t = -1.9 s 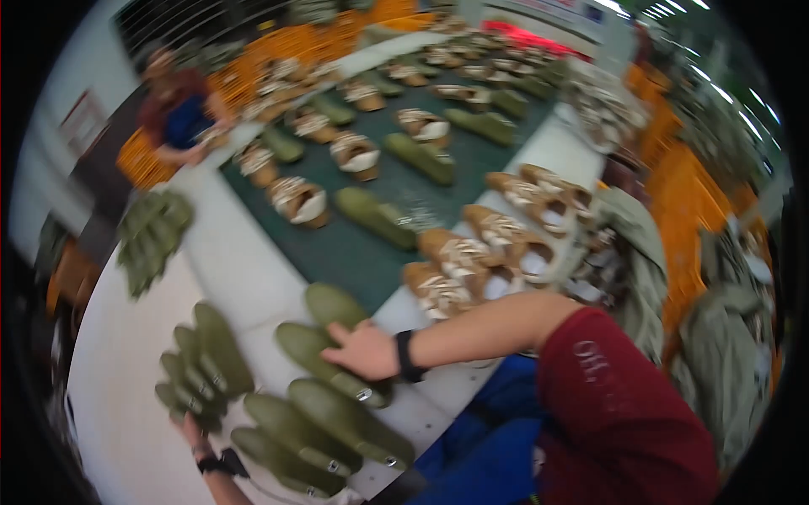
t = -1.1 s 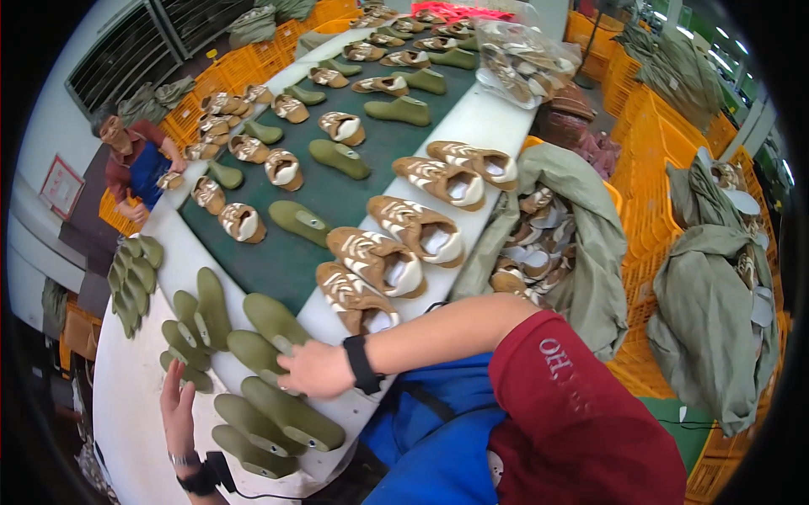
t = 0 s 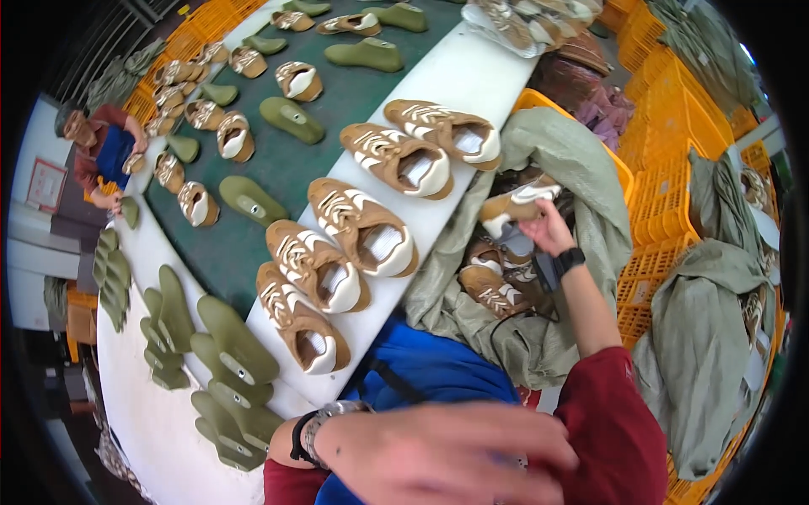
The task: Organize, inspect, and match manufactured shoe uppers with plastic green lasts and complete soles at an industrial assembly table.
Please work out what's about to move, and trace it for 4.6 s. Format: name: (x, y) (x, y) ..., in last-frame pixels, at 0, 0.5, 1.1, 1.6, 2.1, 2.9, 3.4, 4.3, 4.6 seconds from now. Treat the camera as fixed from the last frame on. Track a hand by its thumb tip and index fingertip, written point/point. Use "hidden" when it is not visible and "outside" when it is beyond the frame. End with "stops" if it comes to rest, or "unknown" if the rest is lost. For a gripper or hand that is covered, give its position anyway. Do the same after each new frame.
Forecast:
brown and white shoe upper: (518, 205) (467, 253) (229, 359) (246, 308) (380, 191) stops
brown and white shoe upper: hidden hidden hidden hidden hidden hidden hidden (527, 277) (355, 363)
left hand: (486, 500)/(551, 478) (443, 348)/(393, 265) (256, 380)/(249, 357) (263, 358)/(216, 325) (325, 360)/(301, 330) (316, 367)/(298, 335) (320, 368)/(306, 339) (360, 367)/(348, 334) (335, 408)/(346, 357)
right hand: (538, 201)/(527, 201) (481, 319)/(451, 271) (296, 423)/(276, 393) (316, 377)/(317, 357) (433, 238)/(428, 202) (522, 192)/(537, 199) (572, 205)/(574, 198) (575, 276)/(564, 277) (347, 322)/(336, 322)

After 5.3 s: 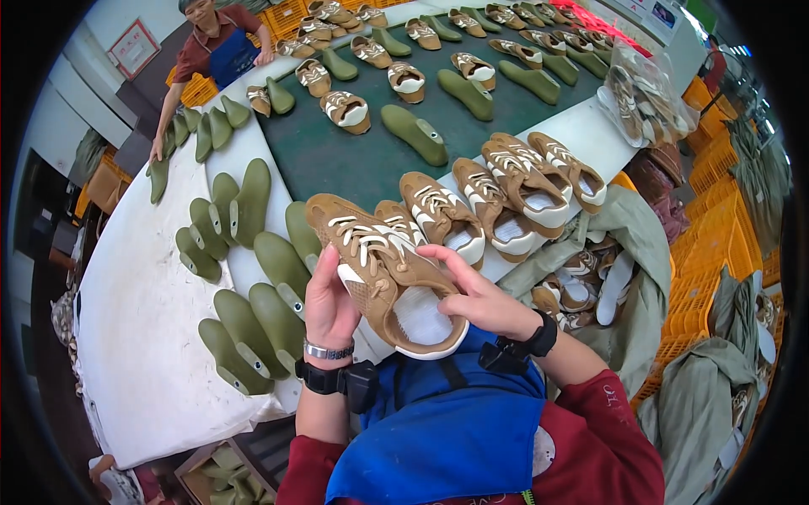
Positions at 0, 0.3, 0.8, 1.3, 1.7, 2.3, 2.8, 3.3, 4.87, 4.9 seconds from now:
brown and white shoe upper: (386, 274) (382, 288) (385, 254) (390, 248) (371, 230) (415, 213) (461, 215) (481, 216) (309, 144) (309, 144)
green plastic shoe last: (303, 231) (303, 231) (303, 231) (303, 231) (303, 231) (303, 231) (316, 238) (343, 164) (368, 157) (368, 157)
left hand: (327, 245)/(351, 226) (345, 248)/(345, 226) (383, 285)/(375, 236) (367, 266)/(367, 238) (379, 255)/(378, 222) (347, 294)/(316, 267) (344, 276)/(333, 260) (367, 188)/(360, 177) (294, 349)/(282, 337) (294, 347)/(282, 336)
right hand: (444, 310)/(417, 255) (444, 317)/(410, 260) (437, 307)/(417, 251) (414, 340)/(418, 315) (404, 333)/(407, 316) (456, 272)/(470, 253) (507, 283)/(525, 259) (517, 283)/(535, 261) (306, 172)/(303, 164) (307, 172)/(306, 167)

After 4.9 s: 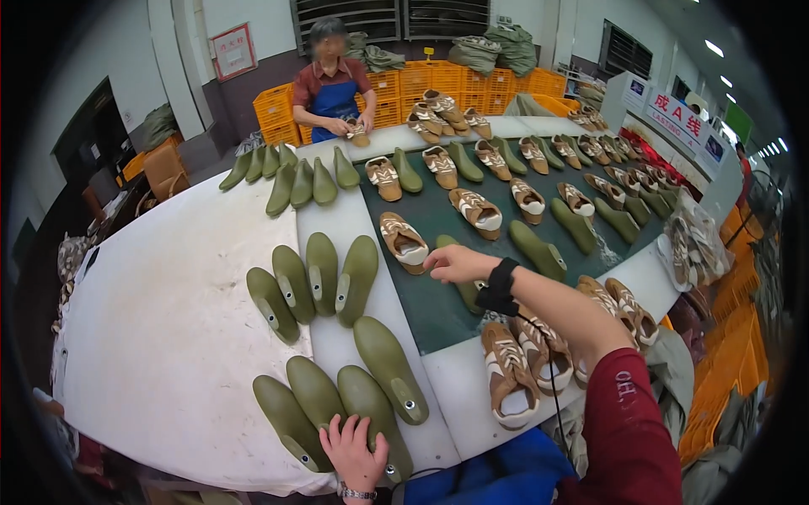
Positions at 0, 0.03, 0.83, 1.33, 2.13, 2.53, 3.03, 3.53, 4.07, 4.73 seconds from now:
brown and white shoe upper: hidden hidden hidden hidden hidden hidden hidden (680, 401) (630, 419) (648, 386)
green plastic shoe last: (389, 369) (389, 369) (389, 369) (389, 369) (408, 352) (440, 354) (456, 348) (471, 328) stops
green plastic shoe last: (373, 417) (373, 417) (373, 417) (373, 417) (373, 388) (404, 389) (413, 380) (438, 383) stops
green plastic shoe last: (317, 398) (317, 398) (317, 398) (317, 398) (338, 401) (366, 399) (386, 396) stops
green plastic shoe last: (291, 423) (291, 423) (291, 423) (291, 423) (291, 423) (291, 423) (309, 406) (318, 391) (355, 406) (355, 406)
left hand: (378, 438)/(367, 424) (378, 436)/(368, 423) (406, 473)/(369, 430) (342, 429)/(310, 398) (353, 409)/(330, 405) (393, 415)/(359, 395) (317, 425)/(284, 404) (320, 406)/(291, 387) (347, 409)/(305, 390) (486, 420)/(486, 387)
right hand: (434, 275)/(427, 265) (442, 278)/(435, 270) (536, 474)/(524, 467) (452, 469)/(447, 459) (390, 398)/(390, 380) (434, 397)/(425, 373) (432, 394)/(428, 375) (540, 461)/(524, 438) (627, 422)/(633, 428) (636, 408)/(631, 402)

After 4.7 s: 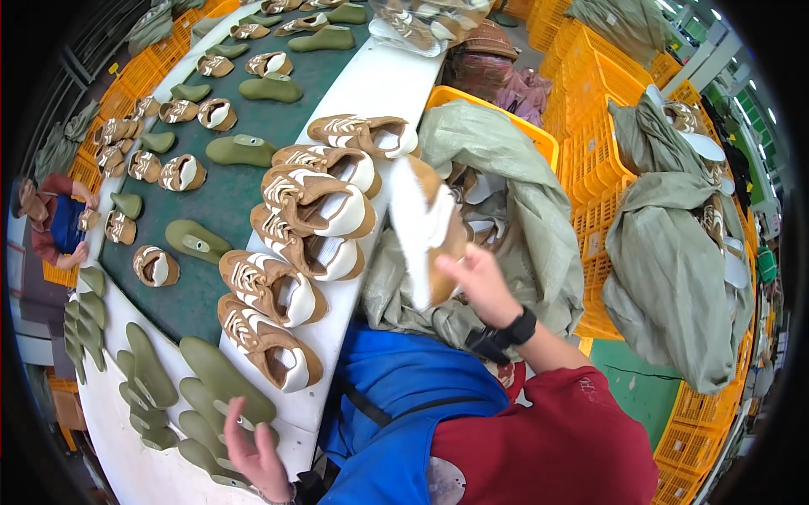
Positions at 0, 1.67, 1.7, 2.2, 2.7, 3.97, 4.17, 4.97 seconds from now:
brown and white shoe upper: (427, 231) (237, 438) (238, 435) (250, 398) (269, 333) (267, 392) (257, 424) (263, 387)
gray-green woven sack: (493, 227) (493, 227) (493, 227) (469, 230) (485, 194) (470, 239) (477, 237) (479, 207)
left hand: (252, 428)/(224, 404) (308, 446)/(275, 402) (310, 445)/(275, 403) (323, 430)/(285, 395) (328, 405)/(291, 370) (326, 431)/(297, 392) (321, 443)/(296, 404) (326, 424)/(296, 388)
right hand: (439, 263)/(435, 252) (483, 302)/(475, 296) (484, 291)/(477, 286) (472, 153)/(474, 114) (531, 20)/(525, 12) (519, 277)/(539, 264) (545, 264)/(547, 265) (544, 70)/(537, 68)

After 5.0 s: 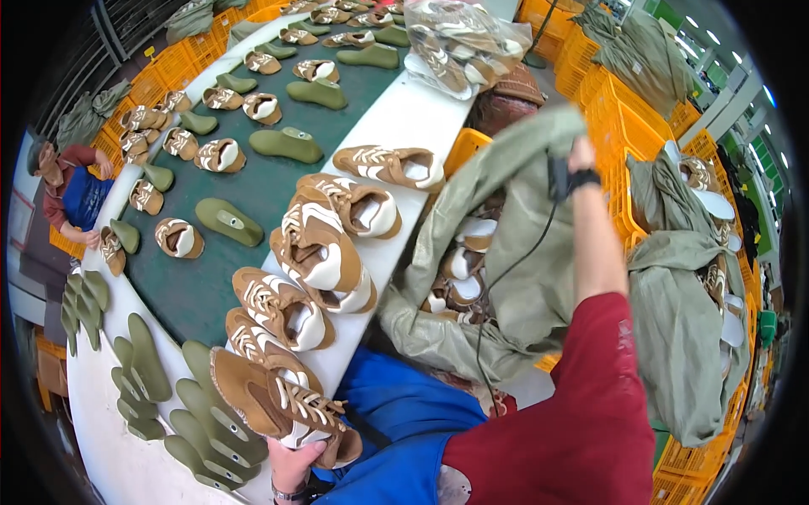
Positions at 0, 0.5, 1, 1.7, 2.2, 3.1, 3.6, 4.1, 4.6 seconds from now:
brown and white shoe upper: (283, 407) (293, 403) (299, 396) (314, 401) (309, 399) (298, 421) (296, 427) (303, 429) (312, 429)
gray-green woven sack: (493, 252) (508, 230) (486, 265) (479, 267) (488, 266) (489, 277) (473, 260) stops
left hand: (325, 443)/(299, 405) (332, 443)/(306, 406) (338, 434)/(315, 400) (345, 437)/(320, 400) (343, 431)/(307, 402) (333, 459)/(307, 418) (331, 462)/(302, 424) (337, 464)/(311, 426) (341, 460)/(313, 426)
right hand: (571, 125)/(565, 122) (579, 50)/(562, 46) (508, 232)/(507, 227) (519, 200)/(516, 196) (452, 231)/(460, 210) (561, 331)/(562, 341) (460, 281)/(461, 260) (509, 263)/(511, 260) (437, 324)/(439, 311)

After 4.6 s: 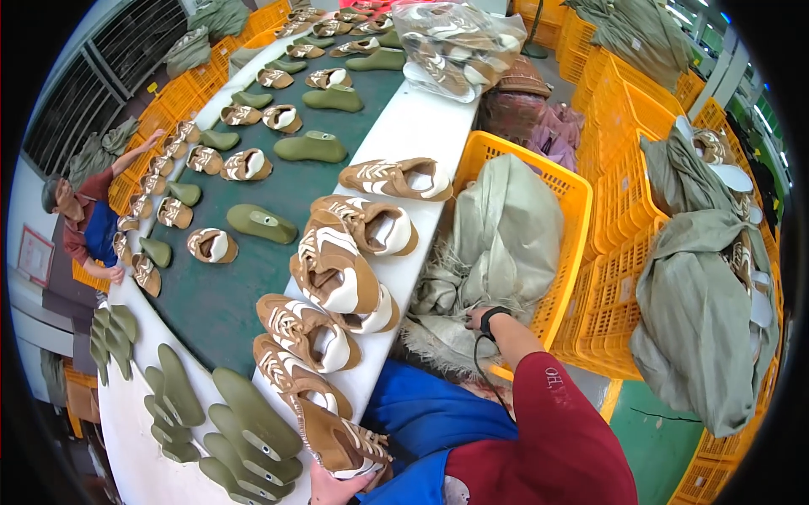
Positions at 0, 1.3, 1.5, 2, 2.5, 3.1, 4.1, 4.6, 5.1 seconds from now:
brown and white shoe upper: (341, 443) (232, 479) (207, 461) (175, 418) (165, 333) stops
gray-green woven sack: (487, 259) (308, 481) stops
green plastic shoe last: (255, 410) (255, 410) (255, 410) (255, 410) (255, 410) (255, 410) (234, 290) (192, 342) (192, 342)
left hand: (370, 472)/(342, 441) (241, 487)/(239, 458) (236, 498)/(229, 475) outside outside outside outside outside outside
right hand: (463, 328)/(465, 314) outside/(285, 499) (282, 483)/(267, 477) (230, 433)/(215, 426) (180, 340)/(175, 328) (204, 361)/(197, 357) (254, 301)/(248, 300) (251, 440)/(231, 434) (379, 449)/(366, 446)

